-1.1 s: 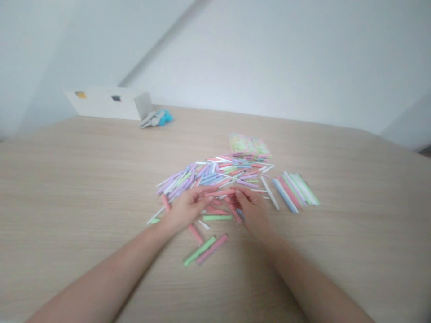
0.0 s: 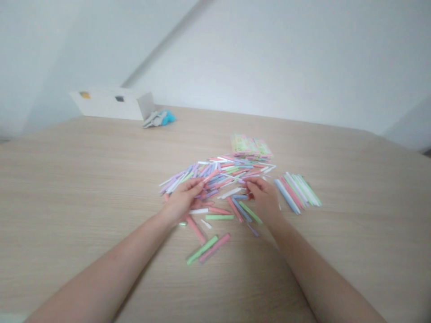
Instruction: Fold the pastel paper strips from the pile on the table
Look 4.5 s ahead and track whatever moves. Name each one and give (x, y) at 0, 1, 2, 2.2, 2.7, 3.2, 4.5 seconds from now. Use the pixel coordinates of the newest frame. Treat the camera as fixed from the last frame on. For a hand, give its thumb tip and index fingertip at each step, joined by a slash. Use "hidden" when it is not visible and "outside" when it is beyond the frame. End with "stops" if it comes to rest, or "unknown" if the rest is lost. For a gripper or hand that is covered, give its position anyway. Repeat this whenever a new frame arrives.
pink pen barrel: (209, 178) (208, 181) (214, 190) (216, 190) (217, 191) (213, 187) (209, 183)
thin white pen refill: hidden hidden (240, 170) (238, 172) (233, 175) hidden hidden
left hand: (208, 184)/(208, 186) (207, 185)/(209, 189) (213, 191)/(215, 195) (215, 193)/(216, 198) (214, 194)/(218, 199) (211, 189)/(214, 194) (206, 186)/(211, 190)
right hand: (247, 183)/(243, 181) (227, 187)/(225, 189) (246, 165)/(251, 161) (243, 167)/(246, 161) (231, 177)/(238, 161) (243, 170)/(238, 160) (241, 190)/(233, 189)

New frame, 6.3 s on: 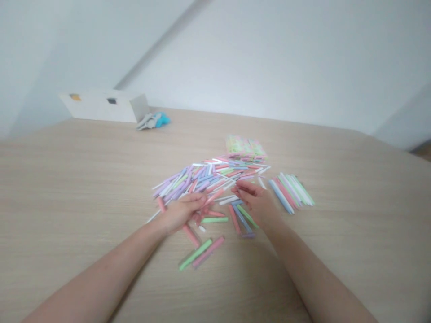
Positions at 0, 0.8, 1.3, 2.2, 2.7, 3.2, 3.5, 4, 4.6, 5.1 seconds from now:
thin white pen refill: (230, 188) (229, 188) (236, 188) (239, 191) (238, 192) (235, 195) (235, 196) (234, 196) hidden hidden
right hand: (237, 190)/(237, 184) (240, 194)/(240, 187) (251, 188)/(249, 182) (256, 189)/(250, 185) (255, 191)/(249, 186) (248, 197)/(241, 192) (248, 195)/(239, 190) (245, 195)/(243, 196) (256, 184)/(250, 184) (213, 213)/(211, 214)

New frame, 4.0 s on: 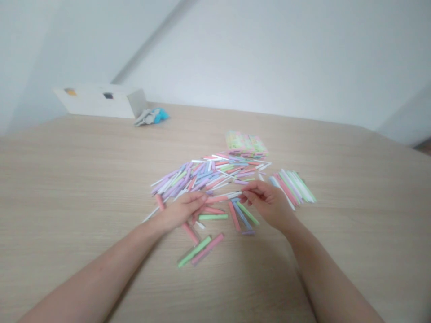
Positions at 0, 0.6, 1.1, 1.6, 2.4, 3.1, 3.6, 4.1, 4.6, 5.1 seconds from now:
pink pen barrel: (216, 198) (213, 194) (210, 189) (210, 192) (210, 191) (211, 194) (216, 196) stops
pink pen cap: (213, 210) (213, 210) (211, 210) (213, 204) (252, 180) (246, 188) (232, 194) stops
left hand: (209, 198)/(203, 210) (205, 192)/(204, 205) (206, 190)/(202, 201) (205, 190)/(201, 202) (203, 188)/(196, 204) (204, 192)/(198, 206) (207, 195)/(202, 207) (207, 196)/(205, 205) (209, 196)/(209, 202) (209, 195)/(211, 198)
right hand: (246, 192)/(243, 193) (257, 181)/(250, 181) (213, 210)/(211, 211) (218, 204)/(217, 206) (261, 181)/(257, 177) (253, 186)/(250, 186) (240, 195)/(238, 190) (240, 195)/(239, 191) (238, 196)/(236, 194) (237, 191)/(240, 207)

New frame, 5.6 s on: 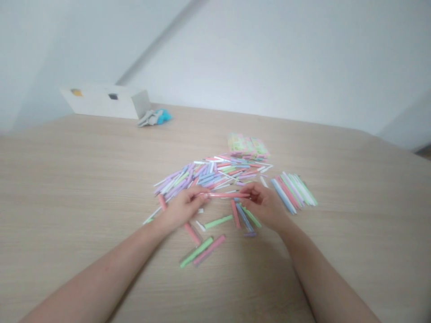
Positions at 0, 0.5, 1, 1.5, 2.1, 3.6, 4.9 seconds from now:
pink pen cap: (235, 196) (233, 196) (232, 197) (234, 196) (230, 198) (230, 200) (232, 206)
right hand: (239, 200)/(241, 193) (241, 192)/(241, 207) (239, 196)/(238, 203) (238, 199)/(236, 192) (238, 196)/(239, 208) (236, 199)/(238, 210) (231, 208)/(229, 212)

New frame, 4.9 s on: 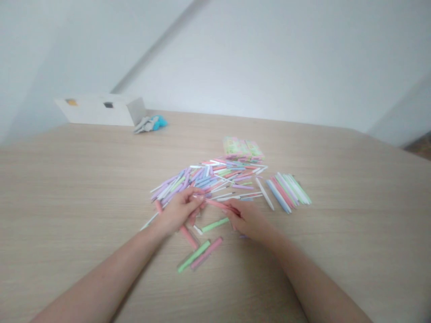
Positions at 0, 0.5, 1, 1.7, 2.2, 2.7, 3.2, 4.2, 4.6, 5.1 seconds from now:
pink pen barrel: (215, 204) (253, 179) (262, 183) (262, 187) stops
pink pen cap: (228, 208) hidden hidden hidden (270, 200) stops
white pen barrel: (224, 197) (224, 197) (224, 197) (224, 197) (224, 197) (224, 198) (220, 206) (213, 197) stops
small purple pen piece: (244, 238) (244, 238) (244, 238) (244, 238) (244, 238) (244, 238) (244, 238) (248, 256) hidden hidden
left hand: (205, 196)/(206, 197) (205, 197)/(201, 190) (204, 197)/(201, 191) (201, 195)/(198, 189) (202, 195)/(198, 190) (204, 195)/(200, 191) (213, 211)/(216, 205) (209, 207)/(212, 207) stops
right hand: (227, 211)/(226, 214) (262, 185)/(259, 189) (269, 192)/(266, 193) (255, 190)/(253, 189) (231, 203)/(226, 200) (234, 200)/(227, 197) (224, 207)/(221, 203) (256, 254)/(253, 253) (242, 219)/(243, 226) (232, 203)/(232, 207)

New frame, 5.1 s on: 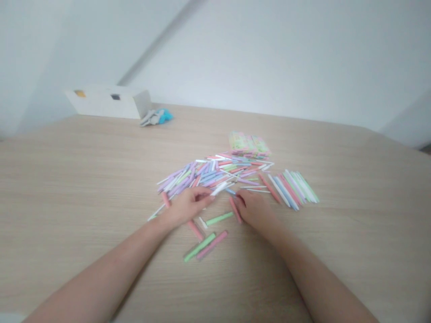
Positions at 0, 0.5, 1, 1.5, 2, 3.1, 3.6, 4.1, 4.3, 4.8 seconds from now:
white pen barrel: (220, 188) (214, 183) (212, 180) (207, 181) (208, 181) (209, 186) (211, 187) (212, 189) (209, 185) (198, 178)
small white pen piece: (203, 223) (203, 222) (207, 206) hidden hidden hidden hidden hidden hidden hidden
left hand: (214, 198)/(216, 199) (213, 192)/(213, 192) (212, 190)/(211, 188) (211, 192)/(209, 189) (211, 192)/(210, 191) (212, 197)/(213, 194) (213, 199)/(216, 193) (213, 201)/(217, 196) (212, 195)/(212, 194) (203, 187)/(203, 186)
right hand: (237, 198)/(237, 202) (204, 225)/(207, 225) (213, 208)/(214, 211) (238, 204)/(235, 205) (238, 217)/(235, 220) (231, 201)/(226, 201) (229, 207)/(226, 207) (230, 203)/(229, 206) (235, 195)/(233, 201) (236, 195)/(233, 195)

